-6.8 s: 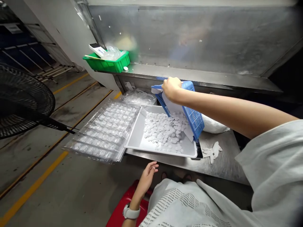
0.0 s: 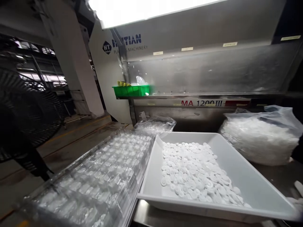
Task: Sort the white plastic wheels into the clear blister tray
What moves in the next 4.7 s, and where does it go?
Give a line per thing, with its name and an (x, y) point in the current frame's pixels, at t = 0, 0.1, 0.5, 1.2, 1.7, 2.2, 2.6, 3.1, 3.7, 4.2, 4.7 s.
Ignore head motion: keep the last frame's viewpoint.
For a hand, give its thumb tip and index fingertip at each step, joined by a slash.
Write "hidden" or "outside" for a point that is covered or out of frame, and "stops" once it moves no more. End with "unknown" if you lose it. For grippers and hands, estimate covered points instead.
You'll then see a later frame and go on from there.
handful of white plastic wheels: hidden hidden hidden (208, 165) (194, 170) (197, 171) (197, 170) stops

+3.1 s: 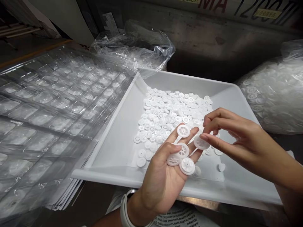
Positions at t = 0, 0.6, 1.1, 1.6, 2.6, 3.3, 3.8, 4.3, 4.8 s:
handful of white plastic wheels: (183, 149) (183, 148) (184, 148) (183, 148) (182, 151) (176, 145) stops
white plastic wheel: (187, 166) (187, 167) (188, 167) (187, 166) (187, 174) (182, 168) (181, 167) (184, 165) (194, 141)
left hand: (183, 142)/(182, 124) (186, 144)/(187, 124) (188, 147)/(189, 123) (185, 146)/(186, 122) (184, 151)/(185, 125) (177, 146)/(172, 121) (177, 149)/(174, 122) (178, 147)/(173, 122) (174, 145)/(173, 121)
right hand: (201, 140)/(204, 140) (204, 153)/(200, 136) (200, 151)/(197, 135) (198, 148)/(193, 132) (194, 157)/(183, 151) (203, 161)/(193, 161) (201, 180)/(185, 175) (197, 171)/(189, 170) (192, 142)/(204, 150)

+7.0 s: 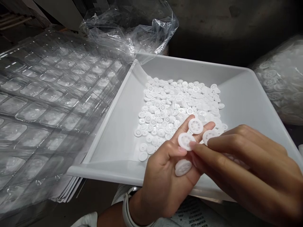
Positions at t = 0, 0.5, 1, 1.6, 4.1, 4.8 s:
handful of white plastic wheels: (192, 143) (189, 143) (189, 142) (190, 140) (184, 136) (183, 137)
left hand: (188, 148)/(195, 117) (186, 137)/(197, 116) (181, 131)/(197, 115) (184, 135)/(191, 118) (181, 143)/(183, 115) (179, 141)/(178, 118)
right hand: (207, 163)/(194, 156) (202, 161)/(193, 157) (202, 173)/(186, 169) (203, 174)/(193, 175) (210, 153)/(206, 148) (233, 119)/(220, 112)

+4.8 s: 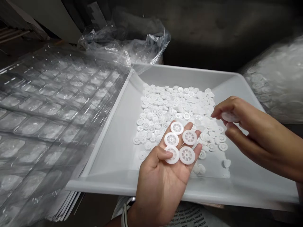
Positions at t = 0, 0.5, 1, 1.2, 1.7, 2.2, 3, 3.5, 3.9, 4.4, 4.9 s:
handful of white plastic wheels: (180, 144) (176, 142) (180, 144) (209, 142) (194, 161) (197, 170) (201, 163) (203, 164) (187, 164) (162, 156) hidden
white plastic wheel: hidden hidden hidden hidden (204, 145) (212, 156) (215, 152) (216, 151) (219, 161) (174, 88) hidden
left hand: (176, 149)/(175, 124) (171, 149)/(172, 127) (169, 141)/(177, 120) (232, 182)/(225, 131) (166, 139)/(160, 117) (168, 144)/(171, 125) (186, 164)/(168, 127) (184, 144)/(179, 124) (178, 139)/(186, 128) (164, 134)/(162, 144) unknown

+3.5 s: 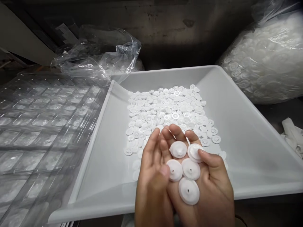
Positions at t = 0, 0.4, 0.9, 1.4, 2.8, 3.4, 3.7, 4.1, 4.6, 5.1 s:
handful of white plastic wheels: (184, 170) (170, 172) (148, 167) hidden (178, 171) (178, 173) (179, 176) (176, 167) (176, 163) (176, 160)
white plastic wheel: (196, 153) (192, 167) (143, 96) hidden hidden hidden hidden hidden hidden hidden
left hand: (162, 152)/(160, 131) (161, 146)/(170, 132) (147, 144)/(148, 154) unknown
right hand: (200, 146)/(190, 141) (181, 160)/(173, 142) (126, 106)/(134, 99) (86, 59)/(92, 50) (189, 152)/(189, 153) (181, 160)/(182, 157) (189, 146)/(190, 147) (193, 149)/(192, 141) (188, 163)/(191, 166) (182, 195)/(176, 188)

